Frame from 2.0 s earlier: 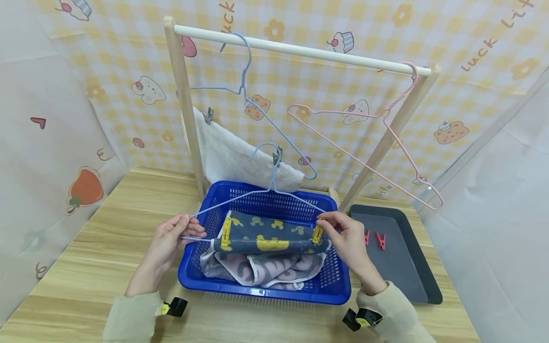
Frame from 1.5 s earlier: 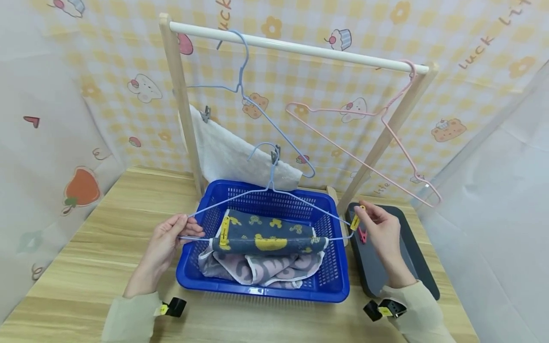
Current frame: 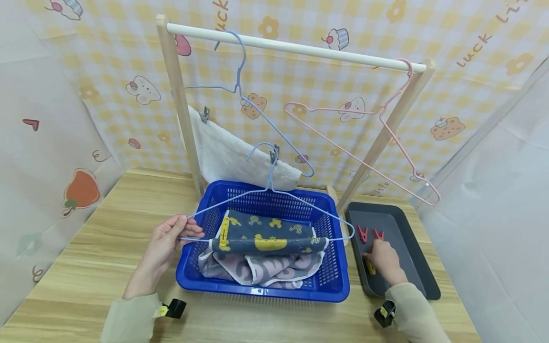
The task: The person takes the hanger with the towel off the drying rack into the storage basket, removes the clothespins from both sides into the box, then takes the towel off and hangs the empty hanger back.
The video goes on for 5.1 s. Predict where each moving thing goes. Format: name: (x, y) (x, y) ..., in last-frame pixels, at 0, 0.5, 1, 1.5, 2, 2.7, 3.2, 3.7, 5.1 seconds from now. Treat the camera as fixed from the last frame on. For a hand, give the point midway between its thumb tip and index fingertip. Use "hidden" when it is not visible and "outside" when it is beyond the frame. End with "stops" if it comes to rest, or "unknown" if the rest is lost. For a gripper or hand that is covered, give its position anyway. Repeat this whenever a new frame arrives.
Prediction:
gray and yellow patterned towel: (269, 234) (269, 234) (269, 235) (259, 234) (281, 235) (287, 236) (261, 235) (268, 235) (269, 235)
yellow clothespin: (224, 233) (224, 234) (224, 234) (224, 234) (224, 235) (226, 237) (279, 234) (360, 249) (388, 269)
right hand: (366, 258) (367, 242) (336, 223) (259, 235) (220, 228) (222, 225) (275, 230) (355, 241) (383, 249)

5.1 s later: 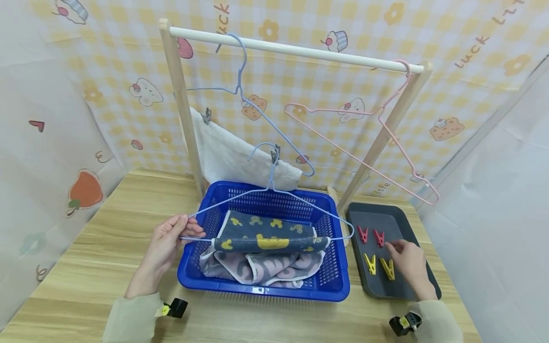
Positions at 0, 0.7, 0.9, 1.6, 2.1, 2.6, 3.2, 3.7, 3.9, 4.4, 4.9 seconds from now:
blue wire hanger: (271, 189) (272, 183) (271, 179) (249, 165) (259, 171) (248, 165) (254, 168) stops
gray and yellow patterned towel: (269, 234) (268, 231) (268, 230) (266, 236) (265, 243) (263, 245) stops
left hand: (186, 219) (186, 216) (183, 214) (165, 209) (172, 212) (165, 210) (169, 210) stops
right hand: (384, 249) (320, 245) (320, 247) (313, 266) (314, 243) (312, 268) (317, 242) (318, 236) (321, 228) (313, 248) (313, 248)

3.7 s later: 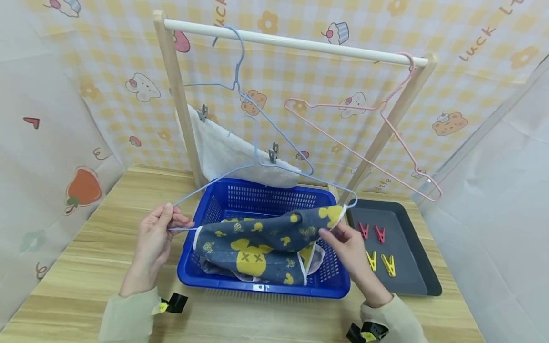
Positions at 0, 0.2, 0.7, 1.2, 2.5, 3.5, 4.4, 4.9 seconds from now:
blue wire hanger: (256, 164) (258, 165) (256, 164) (255, 164) (261, 164) (262, 168) (269, 174) (268, 174)
right hand: (318, 233) (321, 226) (314, 246) (314, 245) (290, 247) (301, 252) (325, 219) (358, 209)

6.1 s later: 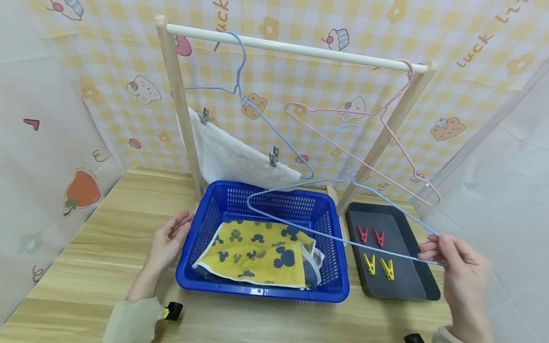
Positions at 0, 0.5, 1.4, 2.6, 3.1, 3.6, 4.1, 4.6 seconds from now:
blue wire hanger: (353, 182) (405, 168) (402, 105) (360, 113) (358, 114) (352, 112) stops
right hand: (434, 238) (504, 238) (493, 189) (429, 180) (416, 177) (361, 164) (288, 153) (283, 147)

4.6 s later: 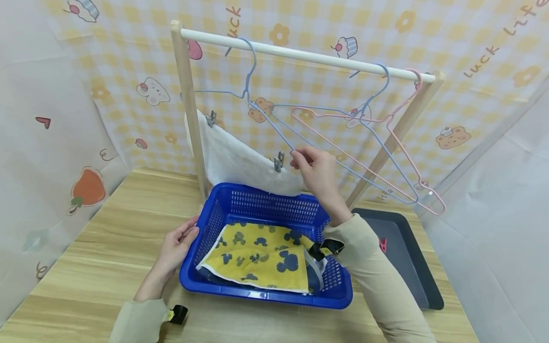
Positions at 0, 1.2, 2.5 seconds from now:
blue wire hanger: (245, 97) (281, 69) (306, 152)
white towel: (244, 164) (263, 152) (277, 205)
gray clothespin: (279, 161) (321, 150) (346, 212)
gray clothespin: (211, 119) (226, 100) (235, 178)
right hand: (290, 152) (343, 134) (374, 198)

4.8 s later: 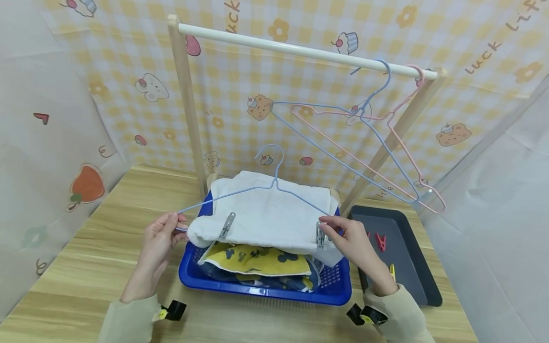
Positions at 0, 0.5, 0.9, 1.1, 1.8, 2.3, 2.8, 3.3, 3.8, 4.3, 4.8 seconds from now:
gray clothespin: (321, 235) (320, 236) (350, 222) (377, 233) (409, 265) (405, 283) stops
right hand: (318, 226) (319, 225) (351, 214) (377, 220) (405, 258) (401, 278) (403, 259) (337, 226) (265, 225) (228, 226) (228, 227)

